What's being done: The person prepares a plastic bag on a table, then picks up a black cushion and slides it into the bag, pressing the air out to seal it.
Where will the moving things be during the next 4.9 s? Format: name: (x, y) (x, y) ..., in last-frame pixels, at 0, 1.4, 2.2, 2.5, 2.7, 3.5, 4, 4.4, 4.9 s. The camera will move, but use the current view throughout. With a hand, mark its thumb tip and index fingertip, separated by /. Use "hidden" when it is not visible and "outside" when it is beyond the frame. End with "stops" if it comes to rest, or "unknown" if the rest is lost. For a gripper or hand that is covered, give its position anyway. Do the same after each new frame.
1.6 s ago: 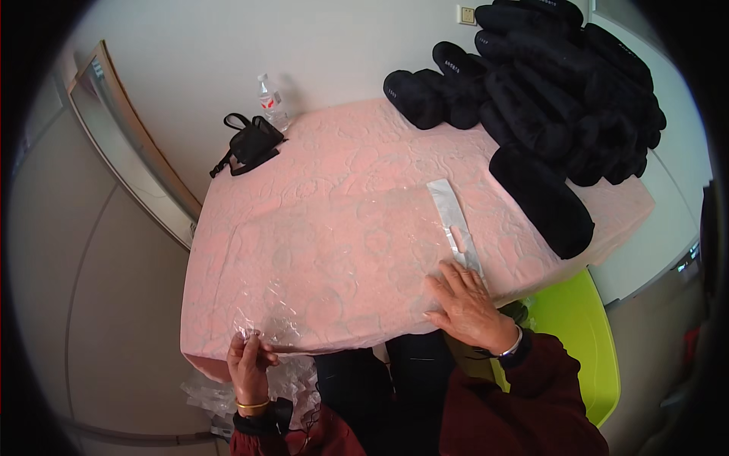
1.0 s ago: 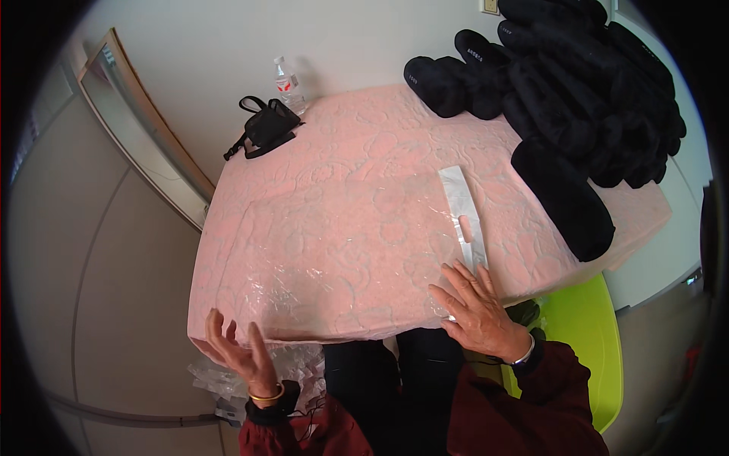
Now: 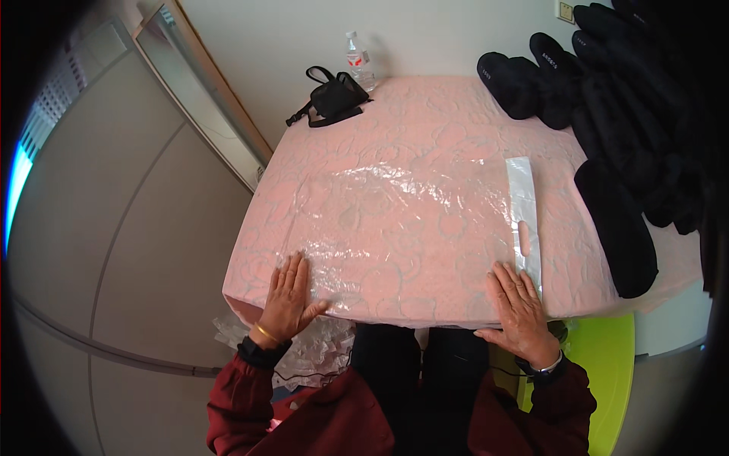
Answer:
clear plastic bag with white handle strip: (416, 239) (418, 251) (410, 248) (408, 247) (431, 252) (425, 235) (410, 229) (418, 220) (424, 223)
left hand: (328, 304)/(303, 259) (409, 292)/(387, 226) (323, 262)/(295, 224) (354, 226)/(326, 180) (462, 245)/(445, 188) (345, 199)/(333, 171) (321, 193)/(311, 192) (332, 251)/(324, 251) (338, 290)/(320, 253)
right hand: (483, 334)/(496, 274) (495, 300)/(513, 235) (502, 308)/(509, 244) (511, 254)/(516, 200) (487, 231)/(489, 190) (466, 266)/(460, 219) (478, 268)/(471, 258) (476, 267)/(472, 239) (451, 340)/(453, 305)

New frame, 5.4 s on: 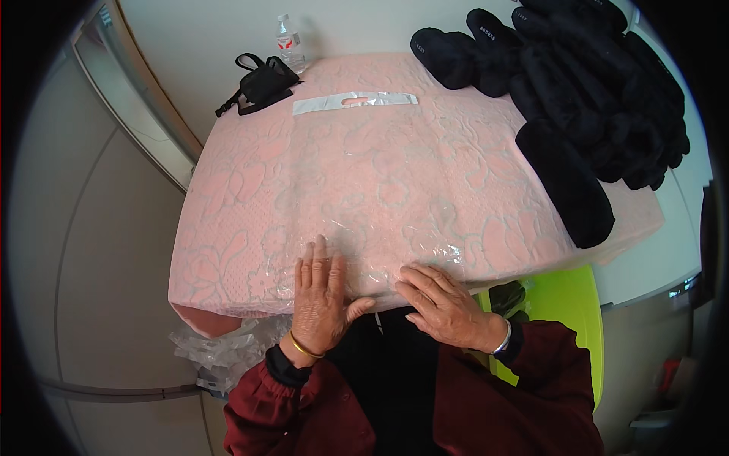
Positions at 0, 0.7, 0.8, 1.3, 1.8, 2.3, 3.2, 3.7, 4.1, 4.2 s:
clear plastic bag with white handle strip: (364, 185) (367, 180) (367, 178) (367, 173) (371, 185) (380, 181) (385, 193) (371, 210) (370, 149) (370, 149)
black cushion with white lettering: (567, 182) (567, 182) (567, 182) (567, 182) (567, 182) (567, 182) (556, 182) (479, 184) (379, 209) (371, 223)
left hand: (374, 299)/(347, 251) (359, 287)/(324, 234) (360, 287)/(328, 232) (340, 276)/(292, 229) (369, 288)/(342, 241) (333, 273)/(306, 242) (320, 292)/(316, 286) (318, 292)/(317, 288) (247, 295)/(226, 235) (243, 294)/(224, 234)
right hand: (412, 320)/(402, 283) (391, 288)/(403, 238) (396, 286)/(407, 237) unknown

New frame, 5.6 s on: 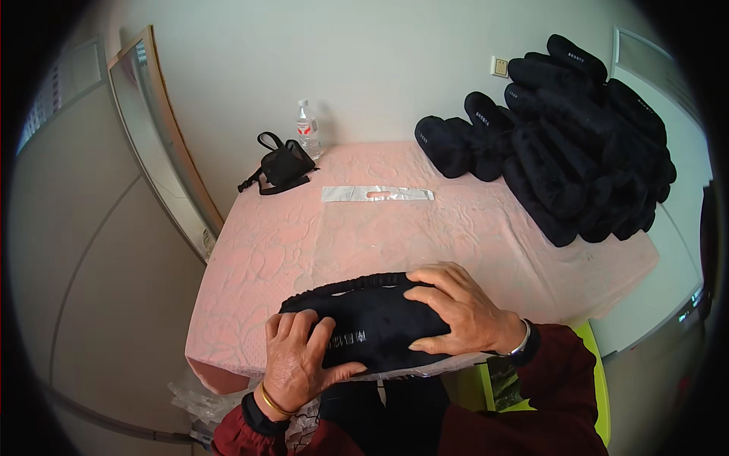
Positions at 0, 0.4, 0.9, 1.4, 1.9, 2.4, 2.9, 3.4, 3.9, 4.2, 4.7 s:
black cushion with white lettering: (370, 325) (370, 339) (377, 340) (374, 339) (370, 347) (374, 353) (377, 349) (378, 352) (375, 343) (375, 342) (376, 335)
left hand: (360, 371)/(331, 320) (371, 373)/(343, 304) (373, 382)/(341, 316) (376, 378)/(342, 315) (377, 382)/(347, 322) (381, 394)/(367, 330) (323, 343)/(312, 313) (294, 318)/(296, 316) (359, 351)/(340, 304) (372, 390)/(354, 309) (338, 385)/(337, 306)
right hand: (417, 346)/(412, 293) (403, 384)/(383, 318) (429, 382)/(415, 319) (427, 380)/(418, 315) (423, 328)/(411, 306) (415, 316)/(400, 305) (433, 320)/(428, 308) (440, 307)/(433, 302) (407, 365)/(402, 308) (419, 388)/(396, 316) (441, 376)/(428, 306)

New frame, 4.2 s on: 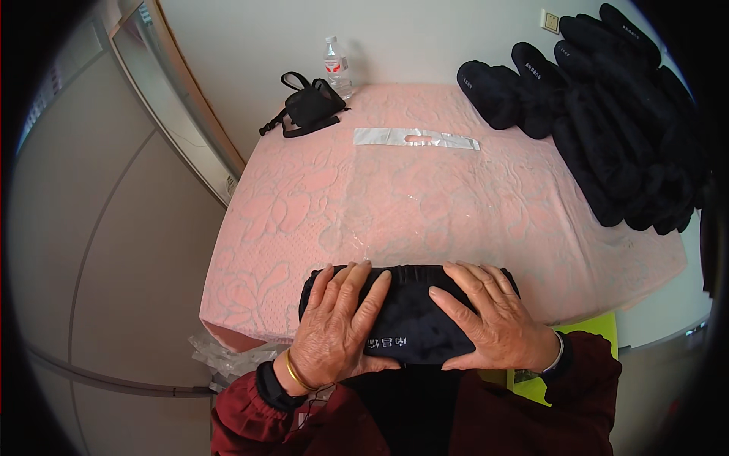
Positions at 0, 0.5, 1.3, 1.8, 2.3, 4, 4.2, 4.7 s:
black cushion with white lettering: (408, 315) (408, 304) (415, 287) (419, 294) (411, 289) (415, 287) (413, 285) (360, 255)
left hand: (398, 368)/(387, 275) (361, 356)/(368, 268) (341, 327)/(344, 245) (395, 367)/(421, 271) (378, 353)/(390, 258) (351, 339)/(340, 261) (346, 339)/(325, 260) (260, 332)/(238, 275)
right hand: (449, 367)/(436, 288) (472, 355)/(470, 275) (482, 326)/(478, 246) (429, 343)/(410, 272) (465, 332)/(455, 252) (478, 312)/(482, 250) (476, 302)/(486, 250) (475, 303)/(501, 250)

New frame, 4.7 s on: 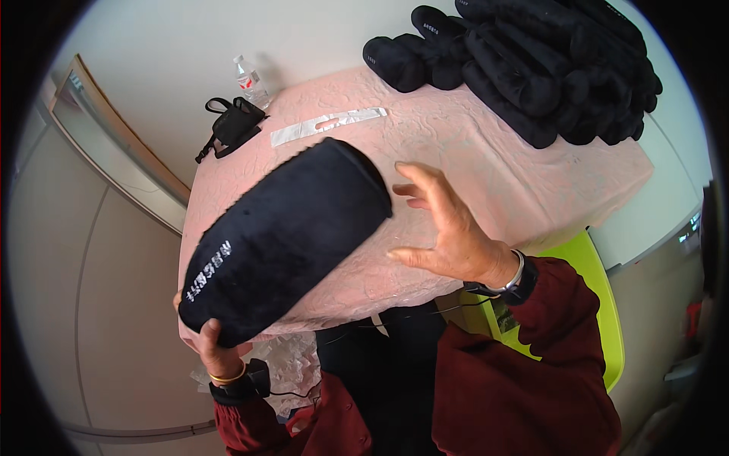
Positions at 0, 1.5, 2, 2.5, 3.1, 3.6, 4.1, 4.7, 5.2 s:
clear plastic bag with white handle strip: (382, 245) (336, 220) (356, 216) (330, 259) (335, 259) (337, 258) (367, 280) (352, 247) (345, 244)
black cushion with white lettering: (285, 237) (298, 338) (270, 320) (292, 279) (319, 243) (327, 245) (363, 276) (355, 230) (356, 228)
left hand: (214, 324)/(192, 283) (245, 409)/(219, 372) (241, 398)/(211, 371) (264, 358)/(228, 335) (299, 315)/(265, 295) (292, 307)/(264, 286) (302, 330)/(282, 292) (241, 319)/(234, 291) (259, 294)/(243, 260)
right hand: (395, 248)/(397, 190) (355, 256)/(352, 251) (330, 265)/(321, 261) (287, 317)/(279, 314) (319, 345)/(300, 317) (406, 243)/(412, 185) (402, 306)/(374, 239) (381, 254)/(379, 190) (428, 254)/(420, 187)

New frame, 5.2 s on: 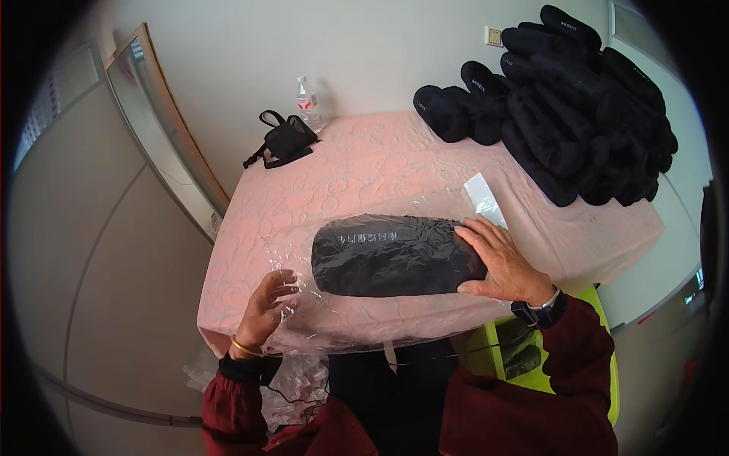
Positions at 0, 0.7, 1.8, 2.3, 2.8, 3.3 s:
black cushion with white lettering: (399, 255) (398, 281) (392, 259) (398, 260) stops
left hand: (295, 301)/(284, 266) (296, 293)/(296, 271) (451, 295)/(438, 228) (357, 311)/(347, 230) (363, 309)/(352, 231) (356, 312)/(350, 234)
right hand: (459, 286)/(460, 228) (453, 302)/(453, 232) (435, 299)/(423, 239) (455, 308)/(444, 231) (453, 310)/(442, 236) (443, 309)/(439, 237)

